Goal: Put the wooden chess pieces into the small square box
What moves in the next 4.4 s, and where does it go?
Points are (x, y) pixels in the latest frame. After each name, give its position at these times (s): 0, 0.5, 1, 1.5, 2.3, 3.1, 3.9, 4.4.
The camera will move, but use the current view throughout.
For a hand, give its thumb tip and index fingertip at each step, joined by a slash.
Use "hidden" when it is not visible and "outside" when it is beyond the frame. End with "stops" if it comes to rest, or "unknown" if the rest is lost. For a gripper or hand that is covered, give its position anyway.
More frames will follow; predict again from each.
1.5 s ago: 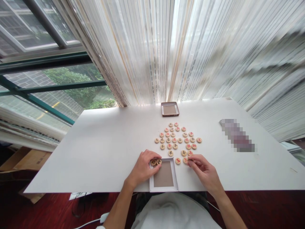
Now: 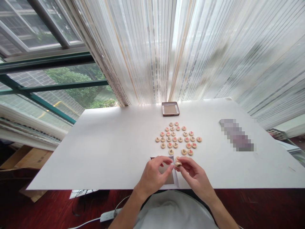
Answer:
round wooden chess piece with black character: (178, 164) (172, 165) (164, 160) (158, 158) (163, 160) stops
left hand: (172, 166)/(174, 163) (172, 164)/(173, 163) (164, 159)/(165, 158) (159, 157)/(159, 155) (164, 163)/(166, 160) (165, 165)/(168, 160) (165, 164)/(166, 161) (164, 165)/(165, 156)
right hand: (181, 167)/(178, 161) (175, 169)/(173, 164) (179, 169)/(176, 167) (178, 169)/(175, 168) (177, 170)/(173, 169) stops

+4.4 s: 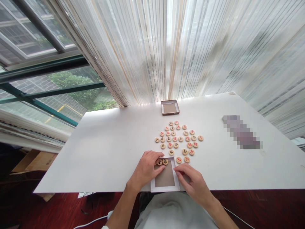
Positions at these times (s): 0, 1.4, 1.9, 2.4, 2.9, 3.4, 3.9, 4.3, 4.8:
left hand: (164, 166)/(165, 157) (161, 166)/(162, 158) (161, 166)/(162, 158) (162, 161)/(163, 155) (167, 166)/(167, 155) (167, 165)/(168, 157) (160, 140)/(162, 138) (159, 138)/(161, 138) (157, 142)/(158, 138)
right hand: (179, 173)/(175, 172) (179, 173)/(174, 171) (179, 172)/(174, 171) (179, 172)/(176, 171) (188, 168)/(185, 166) stops

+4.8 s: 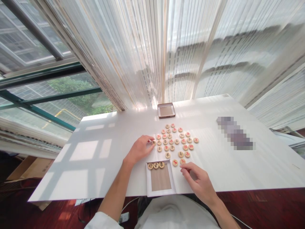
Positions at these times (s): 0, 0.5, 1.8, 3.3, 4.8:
round wooden chess piece with black character: (153, 142) (152, 143) (192, 151) (195, 152) (169, 162)
left hand: (154, 145)/(155, 141) (153, 146)/(154, 142) (151, 160)/(152, 159) (152, 158)/(153, 158) (170, 165)/(171, 161)
right hand: (184, 170)/(181, 169) (184, 170)/(181, 168) (192, 155)/(192, 148) (194, 155)/(194, 150) (174, 166)/(170, 162)

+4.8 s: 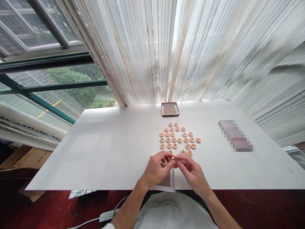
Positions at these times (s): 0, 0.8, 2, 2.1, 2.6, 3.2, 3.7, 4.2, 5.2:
round wooden chess piece with black character: (173, 158) (164, 153) (163, 154) (164, 156) (166, 160) (169, 162) stops
left hand: (174, 162)/(175, 157) (165, 155)/(164, 150) (165, 157)/(163, 151) (166, 159)/(164, 153) (167, 163)/(168, 159) (169, 164)/(171, 161) (169, 164)/(170, 161) (168, 166)/(168, 157) (161, 166)/(162, 158)
right hand: (178, 162)/(175, 158) (176, 168)/(172, 164) (177, 171)/(172, 169) (177, 172)/(172, 169) (178, 171)/(173, 168) (178, 171)/(173, 169) (177, 172)/(172, 170) (177, 172)/(173, 170) (173, 171)/(168, 167)

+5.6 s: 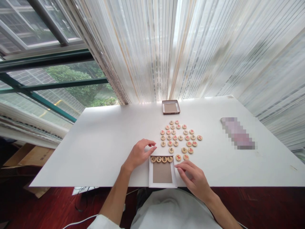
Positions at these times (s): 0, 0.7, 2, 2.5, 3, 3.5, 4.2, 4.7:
left hand: (156, 147)/(157, 144) (156, 155)/(157, 157) (155, 154)/(156, 157) stops
right hand: (181, 169)/(176, 168) (205, 147)/(202, 145) (200, 133)/(198, 131) (195, 136)/(191, 134) (183, 141)/(179, 138) (207, 141)/(204, 137) (176, 126)/(174, 125) (171, 127)/(173, 127)

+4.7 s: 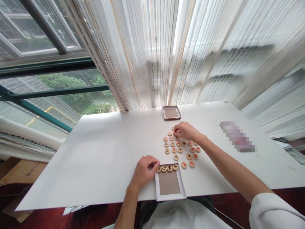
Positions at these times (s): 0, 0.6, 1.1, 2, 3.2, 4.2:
round wooden chess piece with black character: (175, 133) (179, 129) (196, 148) (193, 167) (184, 174) (183, 176)
left hand: (159, 162)/(160, 166) (158, 162)/(160, 165) (158, 162)/(160, 165) (169, 174)/(171, 172) (183, 176)/(183, 170) (182, 179)/(182, 172)
right hand: (174, 133)/(176, 133) (178, 131)/(179, 130) (197, 151)/(194, 145) (194, 172)/(191, 164) (188, 179)/(186, 170) (186, 180)/(181, 172)

